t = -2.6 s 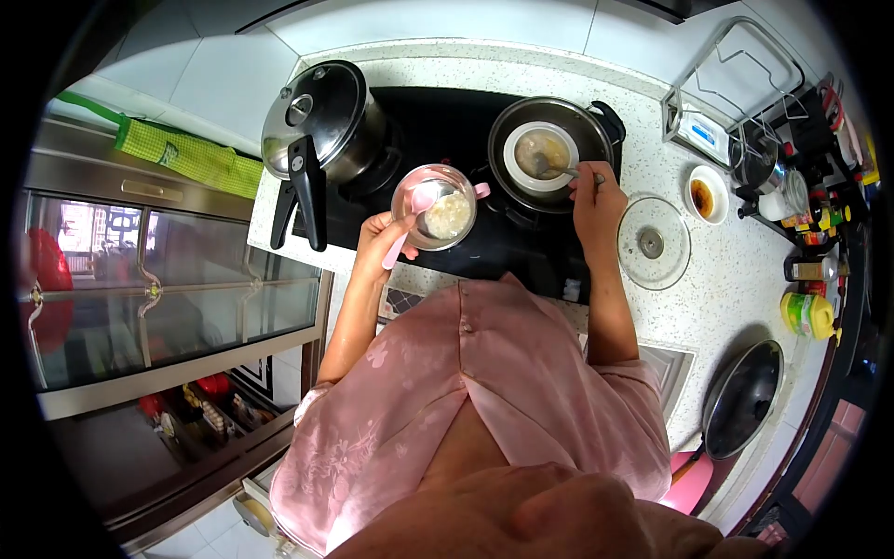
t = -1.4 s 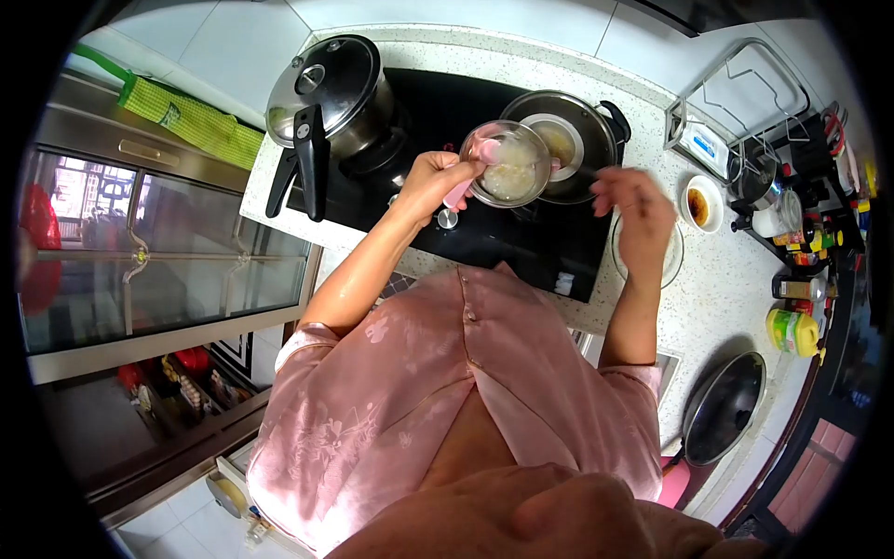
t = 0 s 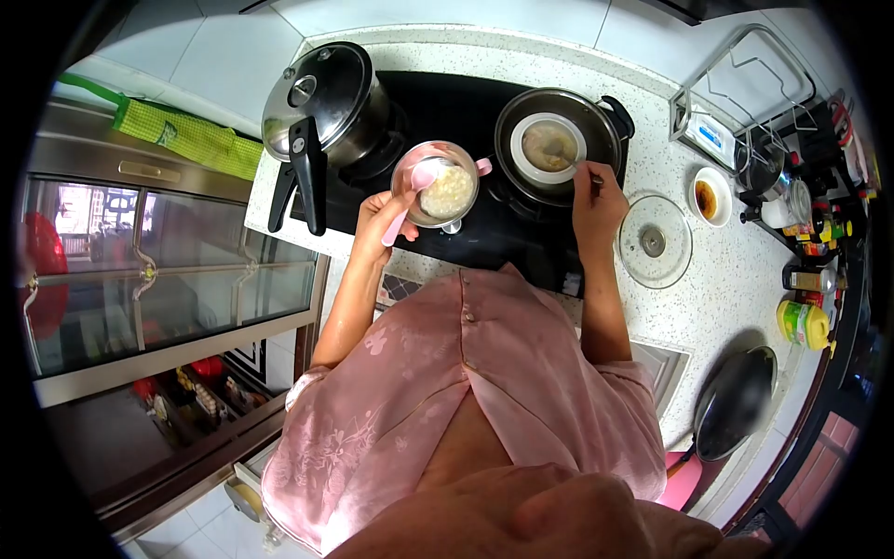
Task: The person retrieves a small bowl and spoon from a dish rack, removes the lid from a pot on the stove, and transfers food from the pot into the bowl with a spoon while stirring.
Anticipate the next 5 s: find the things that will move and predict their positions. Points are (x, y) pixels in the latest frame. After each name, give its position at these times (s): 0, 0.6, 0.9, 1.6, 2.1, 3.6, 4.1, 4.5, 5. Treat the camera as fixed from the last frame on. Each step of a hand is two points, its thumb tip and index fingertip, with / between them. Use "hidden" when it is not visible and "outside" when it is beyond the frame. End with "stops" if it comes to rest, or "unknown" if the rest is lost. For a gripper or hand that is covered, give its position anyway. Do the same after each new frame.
small pink-handled steel bowl: (436, 183) (436, 186) (445, 184) (495, 170) (500, 177) (476, 183) (454, 193) (449, 192) (447, 193)
pink plastic spoon: (407, 203) (405, 204) (414, 203) (460, 181) (463, 187) (441, 195) (422, 208) stops
long metal spoon: (573, 168) (577, 169) (579, 169) (597, 168) (573, 195) (600, 155) (573, 163) stops
left hand: (409, 191)/(411, 209) (408, 195)/(411, 210) (416, 191)/(419, 208) (469, 172)/(456, 194) (472, 179)/(462, 199) (451, 188)/(442, 208) (427, 197)/(430, 211) (422, 197)/(425, 212) (420, 199)/(422, 213)
right hand: (581, 169)/(584, 169) (594, 183)/(595, 179) (604, 191)/(603, 184) (649, 194)/(645, 186) (615, 218)/(616, 211) (627, 176)/(624, 166) (583, 175)/(580, 164) (590, 184)/(588, 175) (589, 164)/(593, 163)

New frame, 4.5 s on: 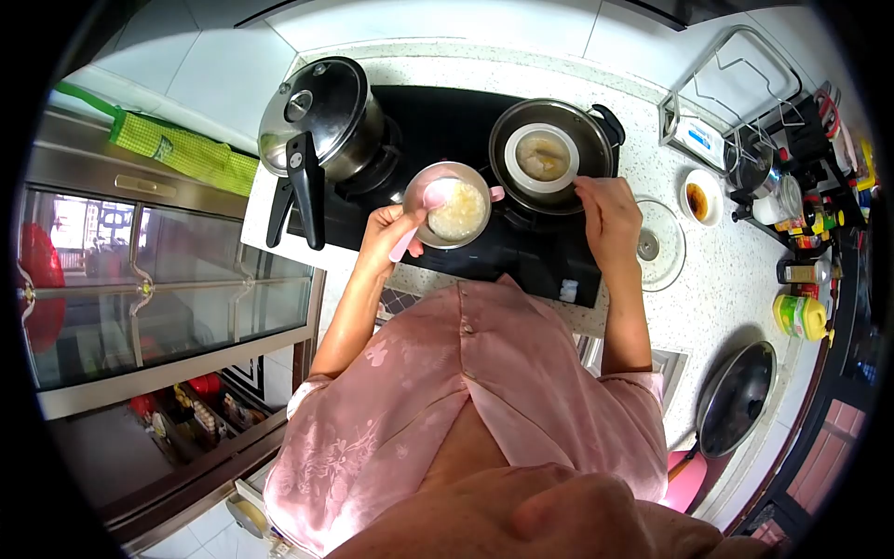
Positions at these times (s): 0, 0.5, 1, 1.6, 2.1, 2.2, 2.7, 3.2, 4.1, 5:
small pink-handled steel bowl: (447, 204) (444, 205) (446, 204) (447, 204) (455, 200) (460, 197) (496, 186) (501, 186) (443, 201) (447, 200)
pink plastic spoon: (415, 222) (414, 220) (415, 218) (417, 218) (424, 215) (428, 211) (461, 196) (466, 198) (413, 220) (416, 216)
long metal spoon: (566, 173) (564, 169) (567, 174) (569, 171) (584, 176) (586, 175) (608, 165) (574, 191) (561, 167) (566, 167)
left hand: (421, 209)/(423, 224) (418, 211)/(420, 225) (419, 210)/(421, 223) (420, 211)/(422, 223) (428, 205)/(428, 222) (433, 201)/(431, 219) (468, 186)/(460, 207) (474, 188)/(466, 210) (415, 211)/(421, 222) (418, 207)/(422, 220)
right hand: (584, 191)/(582, 183) (582, 172)/(586, 170) (577, 176)/(583, 176) (587, 174)/(588, 174) (617, 186)/(612, 184) (618, 184)/(614, 183) (654, 177)/(649, 175) (623, 195)/(615, 191) (570, 179)/(573, 175) (581, 172)/(583, 170)

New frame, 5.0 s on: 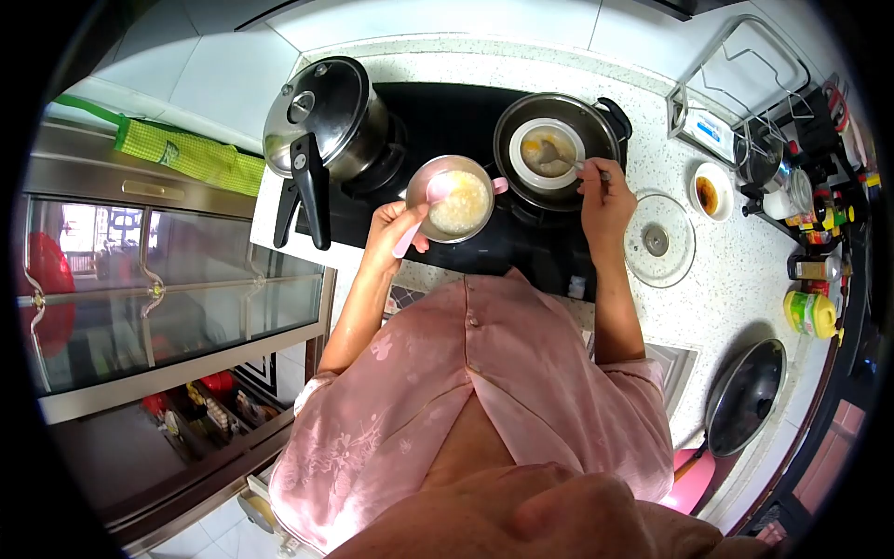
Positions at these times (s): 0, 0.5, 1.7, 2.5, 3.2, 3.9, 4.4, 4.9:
small pink-handled steel bowl: (451, 198) (459, 194) (471, 186) (453, 195) (451, 194) (449, 195) (447, 197) (480, 185)
pink plastic spoon: (420, 215) (426, 211) (439, 202) (423, 214) (422, 212) (419, 211) (417, 215) (446, 198)
long metal spoon: (571, 164) (578, 167) (589, 161) (572, 154) (573, 164) (566, 164) (578, 162) (603, 159)
left hand: (422, 206)/(426, 219) (430, 199)/(433, 214) (444, 191)/(445, 208) (426, 204)/(431, 216) (424, 201)/(428, 216) (422, 202)/(422, 218) (418, 204)/(422, 220) (452, 187)/(450, 206)
right hand: (586, 168)/(588, 166) (609, 169)/(603, 170) (624, 169)/(623, 169) (590, 164)/(589, 161) (596, 170)/(596, 168) (581, 165)/(585, 167) (612, 164)/(606, 167) (645, 161)/(637, 163)

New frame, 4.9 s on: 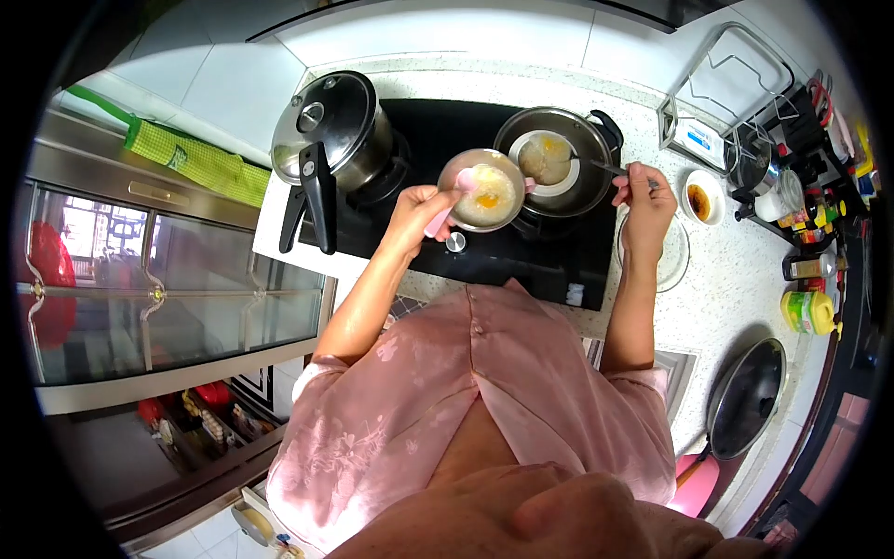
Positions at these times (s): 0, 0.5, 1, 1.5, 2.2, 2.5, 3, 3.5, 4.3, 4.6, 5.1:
small pink-handled steel bowl: (482, 190) (509, 184) (464, 187) (447, 194) (450, 195) (457, 195) (508, 181) (484, 179) (447, 192) stops
pink plastic spoon: (450, 203) (476, 196) (434, 206) (418, 215) (420, 216) (424, 214) (474, 192) (450, 197) (416, 211) stops
long metal spoon: (596, 164) (575, 179) (584, 159) (567, 162) (576, 163) (584, 166) (578, 170) (602, 155) (566, 170) (569, 164) (561, 174)
left hand: (455, 192)/(453, 210) (484, 186)/(479, 205) (439, 195)/(443, 208) (421, 200)/(425, 215) (423, 201)/(427, 217) (430, 199)/(433, 215) (483, 181)/(476, 202) (455, 182)/(460, 198) (419, 197)/(429, 209) stops
right hand: (635, 164)/(628, 167) (612, 200)/(606, 192) (620, 165)/(613, 163) (580, 156)/(585, 161) (607, 159)/(599, 162) (624, 161)/(614, 165) (627, 177)/(616, 173) (644, 160)/(631, 159) (581, 175)/(584, 175) (583, 171)/(587, 171) (580, 177)/(580, 178)

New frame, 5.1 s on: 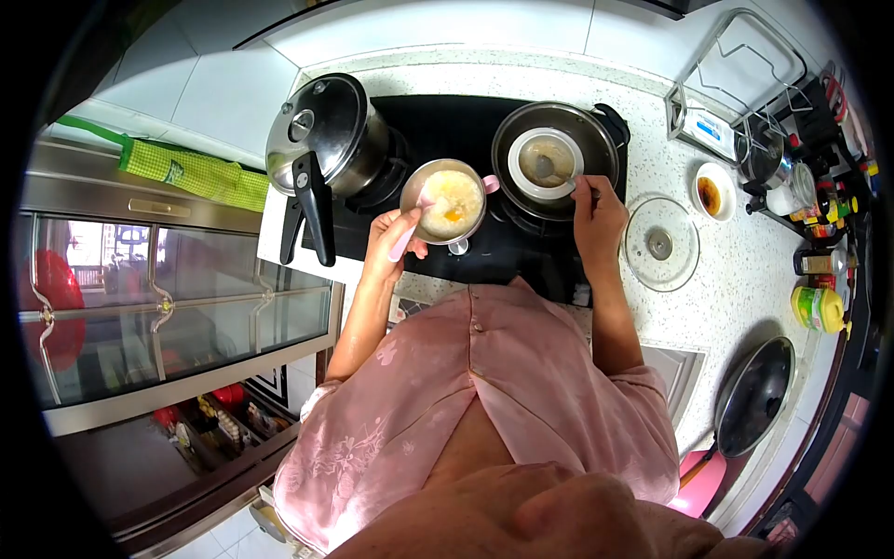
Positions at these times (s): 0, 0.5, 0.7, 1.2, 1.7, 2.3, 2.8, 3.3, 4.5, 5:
small pink-handled steel bowl: (443, 201) (442, 201) (443, 202) (445, 202) (495, 190) (481, 185) (428, 207) (425, 207) (437, 209) (439, 211)
pink plastic spoon: (412, 225) (411, 225) (411, 225) (412, 224) (458, 205) (445, 205) (399, 235) (397, 235) (405, 236) (407, 238)
long metal spoon: (563, 177) (562, 172) (562, 172) (581, 168) (599, 161) (600, 146) (540, 160) (571, 165) (576, 151) (581, 160)
left hand: (414, 208)/(427, 215) (413, 210)/(427, 215) (413, 210)/(426, 217) (416, 207)/(423, 223) (465, 190)/(462, 213) (453, 191)/(454, 209) (401, 217)/(407, 235) (396, 220)/(409, 227) (407, 219)/(421, 224) (410, 219)/(423, 225)
right hand: (583, 180)/(584, 181) (585, 169)/(587, 175) (583, 167)/(585, 173) (620, 163)/(610, 167) (660, 167)/(646, 164) (654, 145)/(636, 145) (554, 166)/(555, 160) (576, 135)/(582, 151) (603, 161)/(600, 154) (594, 123)/(596, 137)

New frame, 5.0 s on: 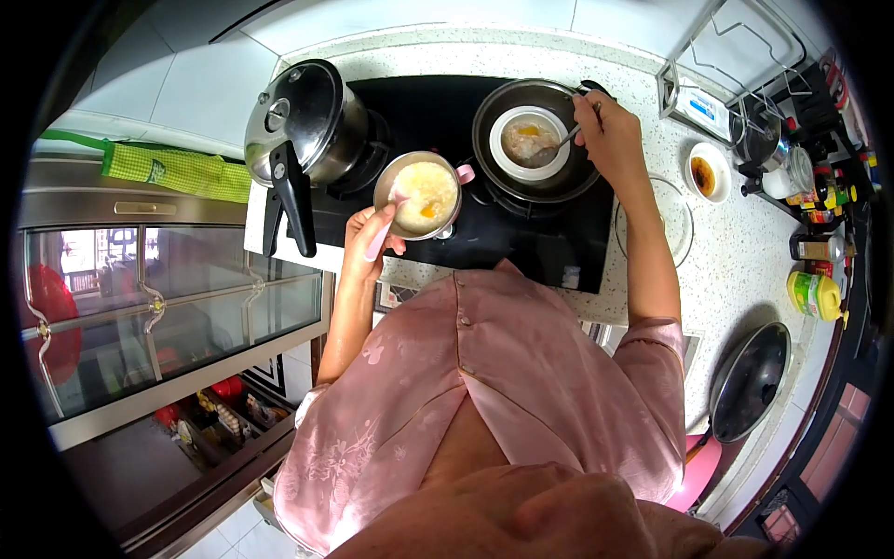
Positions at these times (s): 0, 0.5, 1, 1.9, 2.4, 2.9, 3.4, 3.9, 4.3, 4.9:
small pink-handled steel bowl: (418, 196) (413, 195) (413, 195) (479, 169) (448, 175) (410, 190) (413, 188) (413, 190) stops
pink plastic spoon: (386, 225) (382, 225) (381, 225) (443, 191) (413, 202) (378, 221) (382, 218) (380, 220) (379, 223) (379, 228)
long metal spoon: (566, 140) (569, 127) (556, 123) (537, 182) (586, 121) (531, 145) (538, 135) (565, 145) (567, 142) (569, 149)
left hand: (388, 206)/(402, 211) (384, 207)/(399, 211) (383, 207)/(397, 212) (450, 171)/(450, 194) (418, 184)/(425, 199) (381, 202)/(395, 211) (384, 199)/(400, 205) (383, 202)/(397, 209) stops
right hand: (579, 100)/(582, 115) (595, 90)/(589, 111) (588, 97)/(580, 112) (577, 208)/(571, 197) (656, 128)/(635, 123) (540, 140)/(545, 134) (541, 119)/(549, 120) (586, 126)/(576, 140) (602, 125)/(589, 136) (602, 115)/(595, 137)

